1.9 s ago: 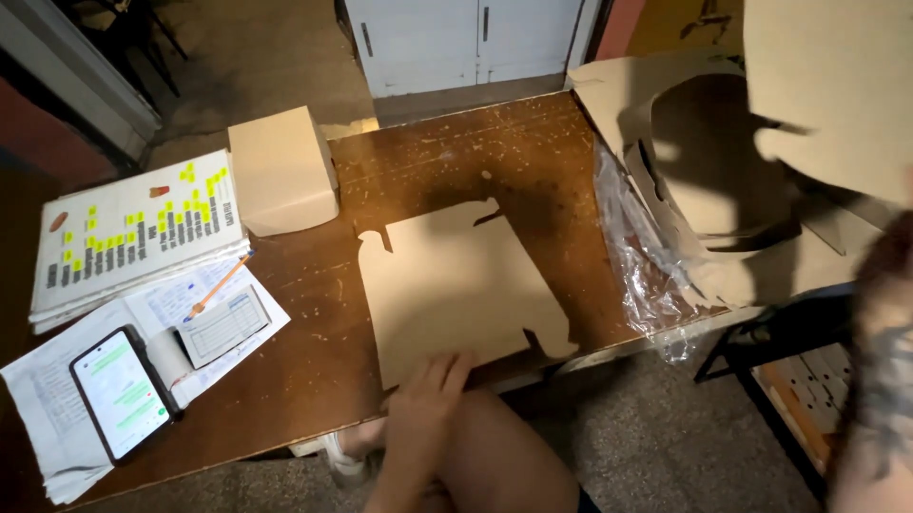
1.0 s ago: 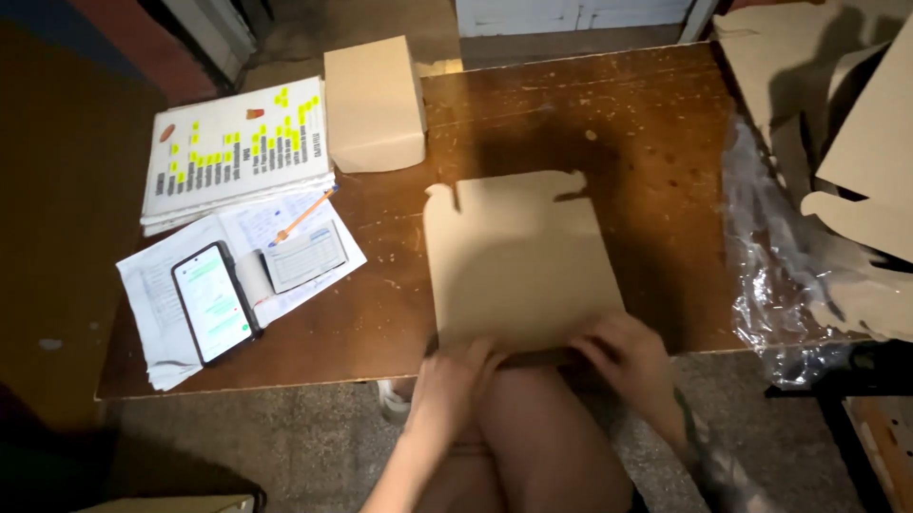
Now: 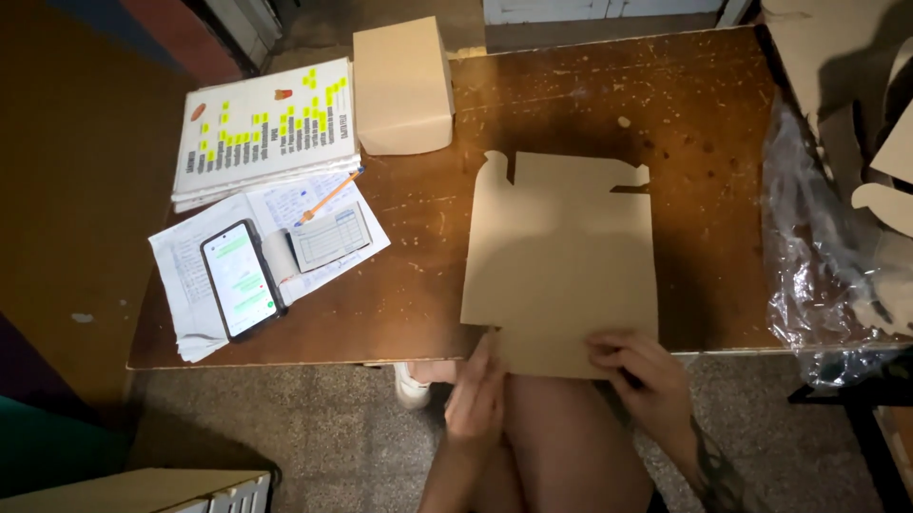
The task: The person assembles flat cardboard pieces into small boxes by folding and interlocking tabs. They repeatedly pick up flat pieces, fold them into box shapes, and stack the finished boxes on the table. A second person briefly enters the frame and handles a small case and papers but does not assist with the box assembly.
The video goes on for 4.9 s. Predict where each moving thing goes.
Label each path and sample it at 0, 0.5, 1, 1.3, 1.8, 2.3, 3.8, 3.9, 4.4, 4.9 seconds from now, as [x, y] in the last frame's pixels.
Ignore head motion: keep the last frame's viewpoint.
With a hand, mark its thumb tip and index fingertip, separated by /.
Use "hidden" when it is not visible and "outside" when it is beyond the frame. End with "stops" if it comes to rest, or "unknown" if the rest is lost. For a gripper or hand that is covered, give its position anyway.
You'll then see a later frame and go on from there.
brown cardboard box blank with hooked tabs: [562, 262] [558, 263] [558, 266] [558, 267] [557, 269] [546, 261] [567, 267] [567, 268] [512, 279] [506, 287]
left hand: [497, 377]/[504, 361] [510, 374]/[495, 351] [518, 380]/[531, 360] [518, 368]/[518, 341] [508, 375]/[518, 345] [523, 377]/[526, 343] [505, 328]/[488, 318] [507, 329]/[490, 319] [486, 353]/[483, 302] [521, 373]/[526, 358]
right hand: [599, 362]/[597, 367] [591, 364]/[594, 370] [588, 364]/[591, 371] [597, 378]/[591, 355] [633, 356]/[634, 343] [626, 323]/[640, 325] [603, 297]/[612, 281] [604, 299]/[615, 283] [623, 378]/[611, 330] [609, 324]/[626, 317]

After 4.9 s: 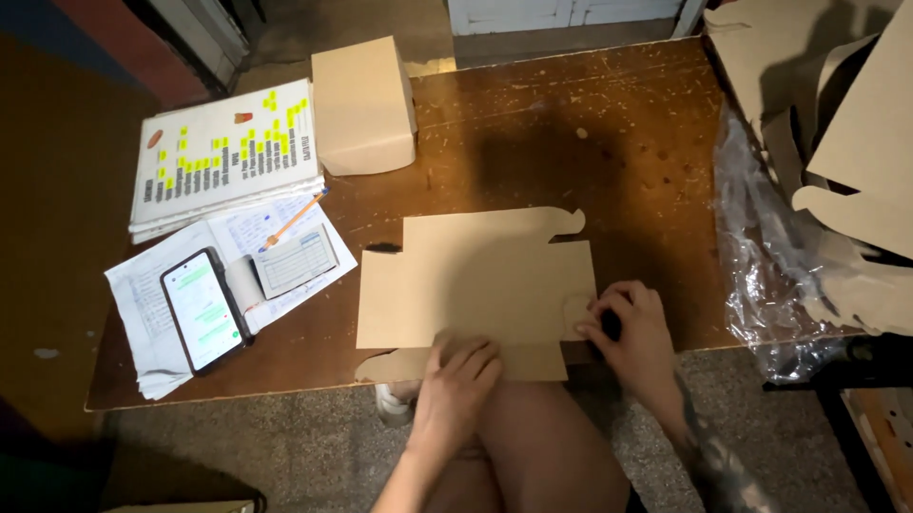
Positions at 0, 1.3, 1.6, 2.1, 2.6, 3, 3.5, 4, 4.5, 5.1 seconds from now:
brown cardboard box blank with hooked tabs: [476, 295] [521, 278] [515, 268] [498, 275] [488, 285] [489, 283] [488, 277] [486, 273] [527, 289] [529, 300]
left hand: [494, 380]/[498, 365] [501, 390]/[493, 375] [500, 347]/[485, 344] [449, 350]/[445, 346] [488, 382]/[489, 371] [486, 378]/[488, 362] [489, 352]/[486, 318] [502, 353]/[488, 320] [501, 373]/[517, 370] [483, 393]/[486, 377]
right hand: [579, 325]/[595, 318] [570, 370]/[570, 355] [553, 337]/[572, 313] [589, 404]/[579, 323] [573, 345]/[592, 341] [576, 351]/[592, 318] [523, 352]/[535, 309] [518, 360]/[530, 311] [624, 330]/[615, 296] [593, 361]/[572, 342]

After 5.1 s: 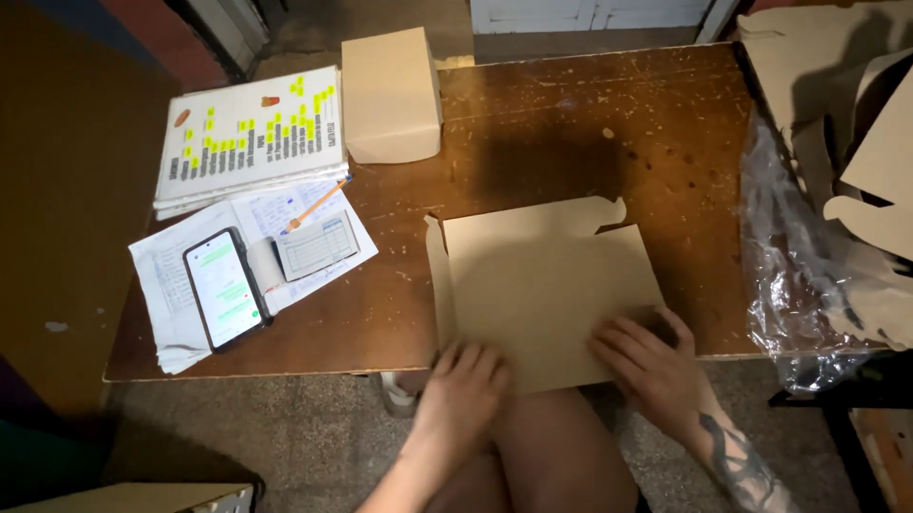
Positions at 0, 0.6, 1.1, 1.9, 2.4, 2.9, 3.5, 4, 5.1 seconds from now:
brown cardboard box blank with hooked tabs: [546, 296] [536, 276] [503, 258] [547, 266] [544, 265] [535, 265] [536, 262] [522, 258] [509, 258]
left hand: [496, 386]/[500, 370] [477, 334]/[457, 314] [488, 332]/[468, 333] [554, 347]/[543, 342] [552, 334]/[545, 338] [553, 338]/[550, 339] [549, 326]/[548, 330] [552, 330]/[556, 331] [530, 327]/[552, 317]
right hand: [608, 359]/[588, 339] [583, 315]/[594, 292] [582, 317]/[586, 276] [615, 360]/[611, 363] [600, 359]/[602, 361] [584, 353]/[593, 335] [582, 355]/[587, 345] [581, 342]/[586, 348] [575, 329]/[585, 330]

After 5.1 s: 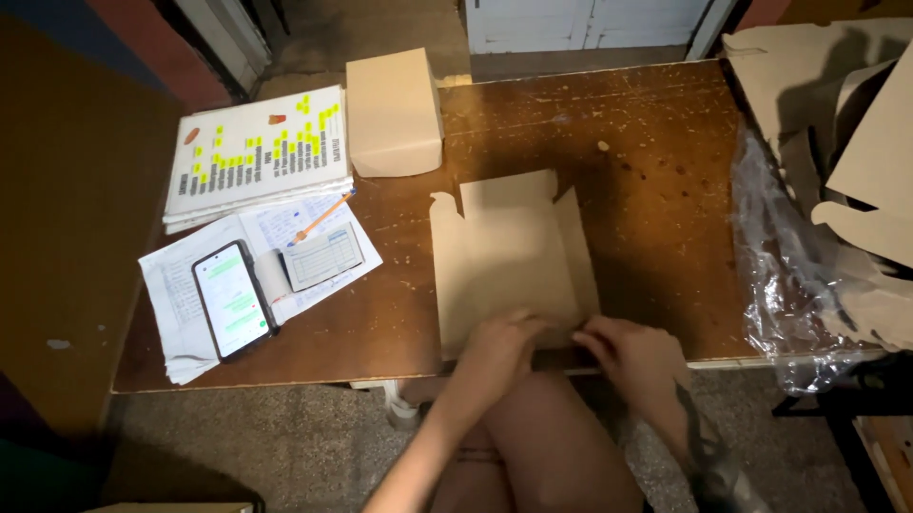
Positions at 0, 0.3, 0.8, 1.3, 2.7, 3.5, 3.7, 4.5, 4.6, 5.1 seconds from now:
brown cardboard box blank with hooked tabs: [514, 266] [528, 268] [560, 285] [544, 285] [534, 284] [530, 301] stops
left hand: [536, 333]/[557, 323] [534, 368]/[535, 369] [576, 375]/[574, 369] [597, 333]/[578, 335] [587, 345]/[580, 336] [579, 345]/[578, 343] [585, 348]/[584, 344] [588, 338]/[584, 339] [588, 341]/[585, 340] [589, 347]/[597, 341]
right hand: [579, 336]/[589, 337] [630, 320]/[626, 294] [620, 392]/[619, 372] [644, 359]/[646, 365] [612, 344]/[618, 345] [618, 339]/[624, 337] [622, 338]/[627, 335] [641, 346]/[645, 340] [640, 347]/[642, 339] [622, 353]/[632, 357]

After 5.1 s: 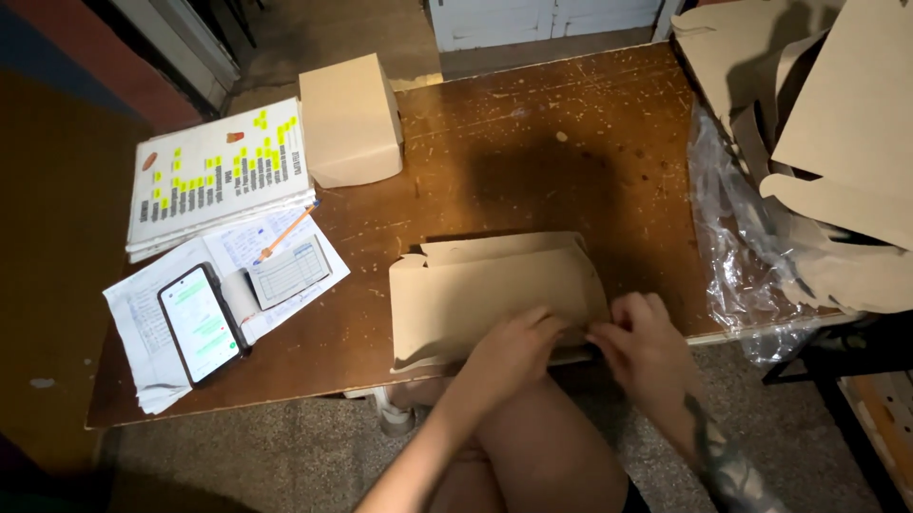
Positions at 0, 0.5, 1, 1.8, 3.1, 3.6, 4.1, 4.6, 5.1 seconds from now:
brown cardboard box blank with hooked tabs: [495, 299] [492, 297] [486, 295] [499, 289] [496, 258] [509, 250] [483, 276] [468, 290] [465, 289]
left hand: [556, 334]/[564, 327] [553, 328]/[564, 321] [555, 320]/[564, 315] [526, 379]/[531, 350] [532, 312]/[524, 328] [528, 332]/[523, 320] [542, 370]/[543, 348] [510, 332]/[497, 335] [503, 326]/[504, 331]
right hand: [590, 337]/[600, 339] [586, 331]/[600, 334] [585, 321]/[589, 325] [584, 320]/[603, 250] [563, 324]/[565, 324] [571, 314]/[575, 308] [575, 348]/[555, 301] [564, 341]/[567, 338] [546, 340]/[551, 337]

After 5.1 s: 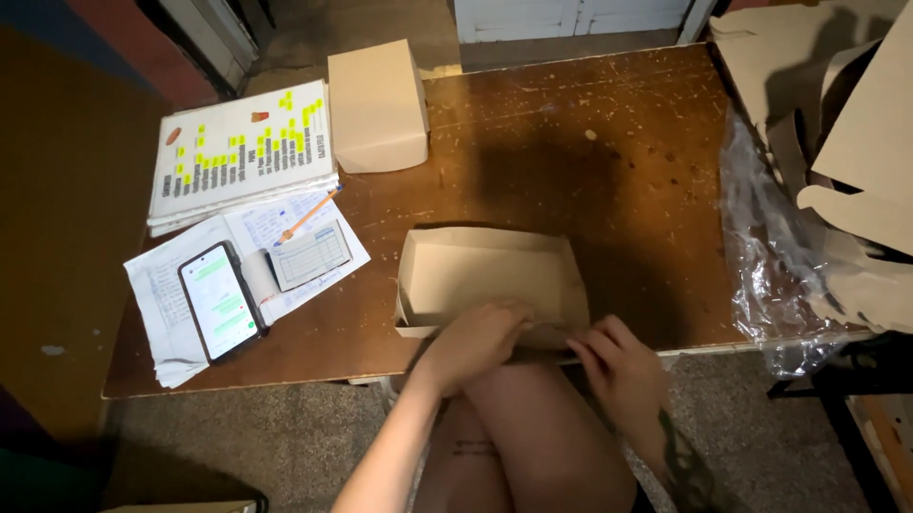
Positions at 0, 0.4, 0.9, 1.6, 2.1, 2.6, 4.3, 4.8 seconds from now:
brown cardboard box blank with hooked tabs: [491, 288] [484, 288] [486, 287] [485, 287] [484, 286] [480, 284] [488, 269] [488, 269]
left hand: [528, 327]/[528, 332] [527, 318]/[531, 320] [528, 321]/[537, 315] [514, 347]/[517, 341] [530, 322]/[527, 321] [534, 320]/[534, 315] unknown
right hand: [571, 344]/[575, 341] [567, 335]/[568, 336] [566, 330]/[571, 332] [561, 325]/[565, 326] [567, 330]/[569, 326] [546, 325]/[562, 334] unknown

